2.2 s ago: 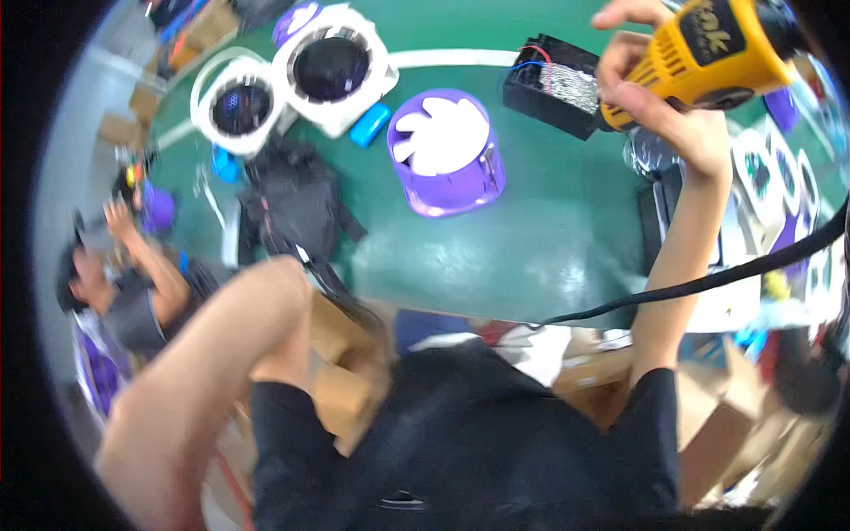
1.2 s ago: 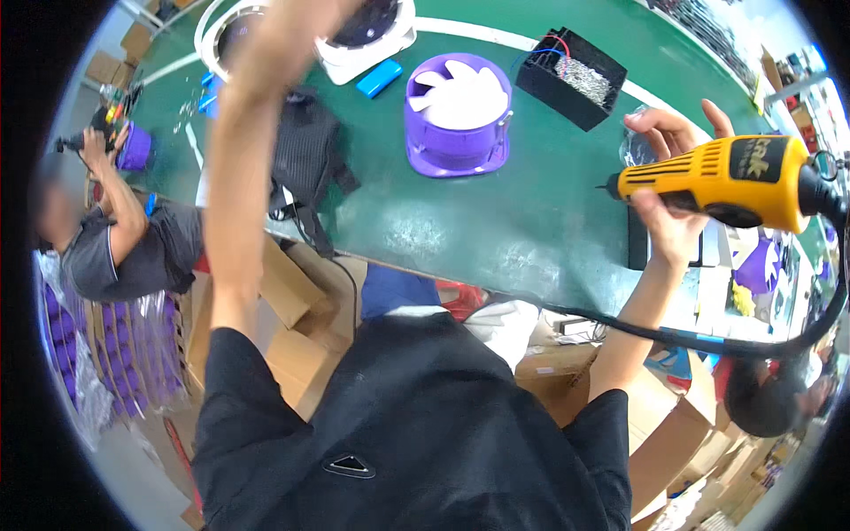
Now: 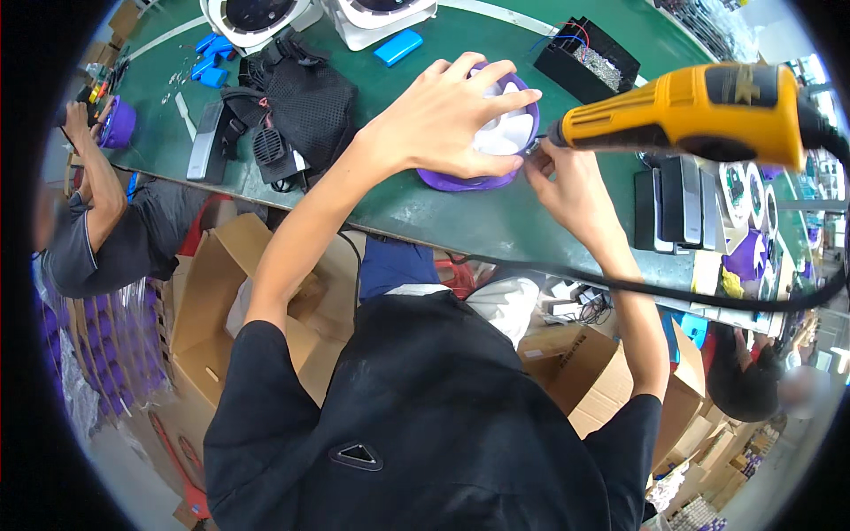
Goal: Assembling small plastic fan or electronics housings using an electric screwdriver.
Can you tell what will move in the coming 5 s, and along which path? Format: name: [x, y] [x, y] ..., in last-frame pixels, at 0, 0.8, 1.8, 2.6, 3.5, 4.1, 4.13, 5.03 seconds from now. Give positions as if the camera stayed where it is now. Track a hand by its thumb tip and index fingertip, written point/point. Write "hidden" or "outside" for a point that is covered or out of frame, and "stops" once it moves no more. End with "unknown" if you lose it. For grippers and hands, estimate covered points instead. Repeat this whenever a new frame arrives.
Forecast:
yellow electric screwdriver: [684, 115] [684, 115] [684, 115] [684, 115] [691, 135] [693, 137] [693, 135] [634, 113]
purple fan housing with white blades: [475, 135] [484, 137] [479, 144] [461, 146] [467, 159] [484, 163] stops
purple plastic ring: [483, 114] [494, 119] [482, 128] [453, 126] [456, 140] [482, 142] stops
left hand: [500, 155]/[534, 94] [519, 150]/[533, 92] [509, 168]/[529, 98] [433, 171]/[489, 79] [458, 186]/[514, 110] [494, 182]/[536, 112] stops
right hand: [526, 164]/[535, 162] [533, 160]/[549, 166] [528, 170]/[531, 163] [589, 241]/[617, 249] [635, 138]/[650, 98] [643, 91]/[647, 90] [646, 89]/[649, 87] [589, 70]/[603, 55]

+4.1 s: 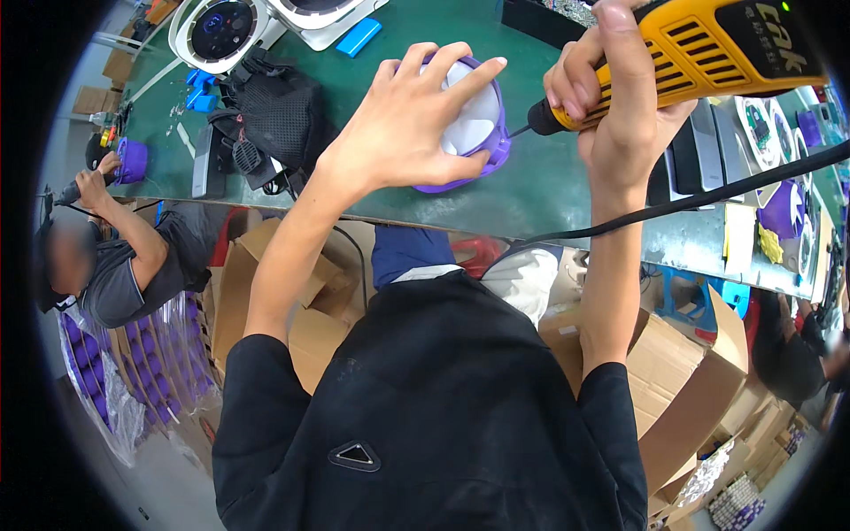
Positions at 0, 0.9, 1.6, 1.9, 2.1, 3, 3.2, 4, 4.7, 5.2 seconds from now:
yellow electric screwdriver: [684, 56] [589, 40] [701, 25] [714, 24] [697, 40] [571, 2] [554, 4] outside outside outside
purple fan housing with white blades: [458, 133] [461, 133] [454, 125] [443, 119] [433, 110] [444, 108] stops
purple plastic ring: [454, 112] [459, 112] [446, 105] [425, 99] [406, 86] [429, 87] stops
left hand: [471, 149]/[499, 66] [475, 153]/[499, 73] [466, 146]/[500, 60] [413, 149]/[453, 54] [385, 160]/[450, 66] [437, 134]/[472, 52] stops
right hand: [590, 2]/[599, 0] outside outside outside [573, 20]/[574, 9] outside outside outside outside outside

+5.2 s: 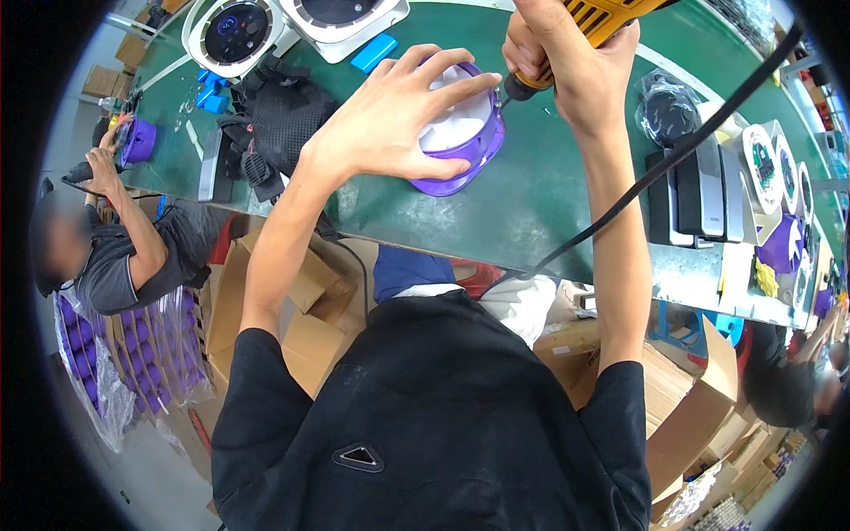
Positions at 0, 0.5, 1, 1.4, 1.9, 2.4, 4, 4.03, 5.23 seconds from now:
yellow electric screwdriver: [584, 24] [611, 37] [664, 54] [673, 67] [637, 51] [658, 31] [632, 22] [632, 21] [626, 15]
purple fan housing with white blades: [454, 135] [460, 137] [460, 137] [466, 115] [471, 139] stops
purple plastic ring: [446, 112] [447, 110] [451, 98] [451, 83] [458, 111] [469, 112] stops
left hand: [453, 159]/[491, 81] [441, 160]/[497, 94] [432, 146]/[498, 86] [443, 127]/[503, 64] [458, 162]/[502, 94] [466, 156]/[517, 97] [471, 157]/[512, 93] stops
right hand: outside outside [555, 70]/[563, 33] [558, 98]/[565, 75] [595, 29]/[585, 6] outside outside outside outside

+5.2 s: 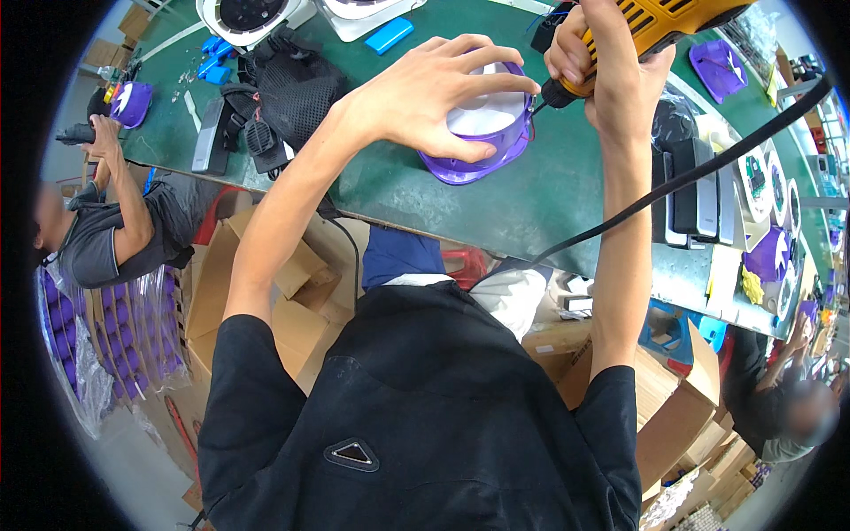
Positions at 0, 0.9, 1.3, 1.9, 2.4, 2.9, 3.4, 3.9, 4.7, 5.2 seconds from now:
yellow electric screwdriver: [644, 27] [643, 75] [652, 90] [627, 75] [635, 66] [665, 77] [591, 83] stops
purple fan housing with white blades: [478, 125] [447, 123] [432, 113] [384, 79] [411, 80] [417, 102] [438, 118] [436, 118] [452, 109] [454, 102]
purple plastic ring: [481, 98] [439, 87] [426, 80] [378, 52] [387, 44] [396, 75] [434, 86] [439, 86] [447, 96] [413, 102]
left hand: [479, 143]/[525, 85] [483, 124]/[474, 116] [451, 123]/[444, 114] [399, 79]/[409, 69] [374, 84]/[438, 13] [400, 117]/[438, 30] [425, 134]/[488, 60] [429, 129]/[501, 77] [412, 152]/[497, 116] [412, 146]/[455, 77]
right hand: outside [583, 58]/[595, 24] [607, 57]/[634, 38] [591, 51]/[605, 20] [567, 88]/[581, 51] [591, 88]/[603, 60] [525, 117]/[535, 63] [464, 158]/[475, 80] [457, 144]/[478, 71] [456, 149]/[490, 64]

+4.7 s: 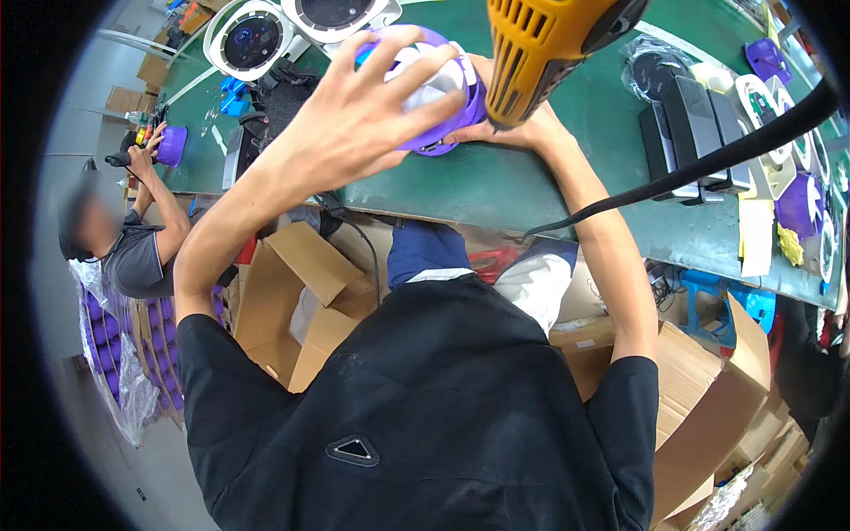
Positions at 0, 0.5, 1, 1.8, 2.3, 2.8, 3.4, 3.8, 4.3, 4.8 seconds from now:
purple fan housing with white blades: [438, 104] [438, 97] [424, 95] [450, 86] [458, 99] [454, 87] [451, 93] [454, 82] [462, 74] [458, 71]
purple plastic ring: [412, 88] [382, 99] [388, 73] [430, 61] [462, 71] [455, 63] [457, 70] [460, 57] [466, 50] [466, 51]
left hand: [396, 144]/[455, 94] [394, 138]/[410, 69] [364, 106]/[408, 47] [373, 91]/[403, 53] [416, 79]/[462, 30] [403, 119]/[401, 109] [408, 113]/[406, 108] [409, 92]/[403, 86] [420, 92]/[415, 82] [431, 91]/[425, 80]
right hand: [449, 135]/[455, 65] [448, 139]/[464, 56] [441, 126]/[460, 58] [445, 125]/[462, 53] [483, 99]/[486, 33] [455, 110]/[493, 58] [443, 122]/[474, 53] [453, 105]/[484, 39] [450, 108]/[481, 54] [453, 102]/[482, 48]

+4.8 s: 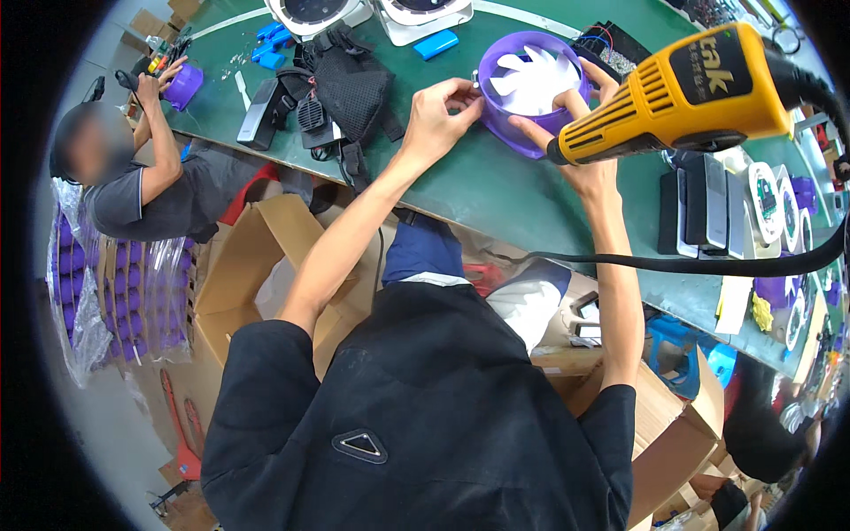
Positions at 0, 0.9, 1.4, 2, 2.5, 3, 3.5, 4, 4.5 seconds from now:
yellow electric screwdriver: [671, 100] [671, 100] [671, 100] [671, 100] [734, 124] [672, 101] [605, 107] [597, 104] [593, 102]
purple fan housing with white blades: [531, 96] [532, 105] [529, 107] [529, 108] [527, 112] [518, 125] stops
purple plastic ring: [533, 77] [549, 71] [545, 84] [542, 87] [537, 86] [527, 95] stops
left hand: [483, 101]/[478, 89] [496, 106]/[495, 92] [493, 110]/[492, 97] [495, 66]/[501, 45] [566, 104]/[552, 37] [539, 132]/[561, 73] [557, 119]/[558, 81] [549, 117]/[550, 80] [550, 118]/[550, 80]
right hand: [511, 121]/[555, 81] [545, 108]/[584, 93] [531, 130]/[566, 46] [647, 129]/[640, 42] [676, 87]/[670, 70] [653, 11]/[646, 24] outside/[636, 23] outside/[619, 17] outside/[604, 16]

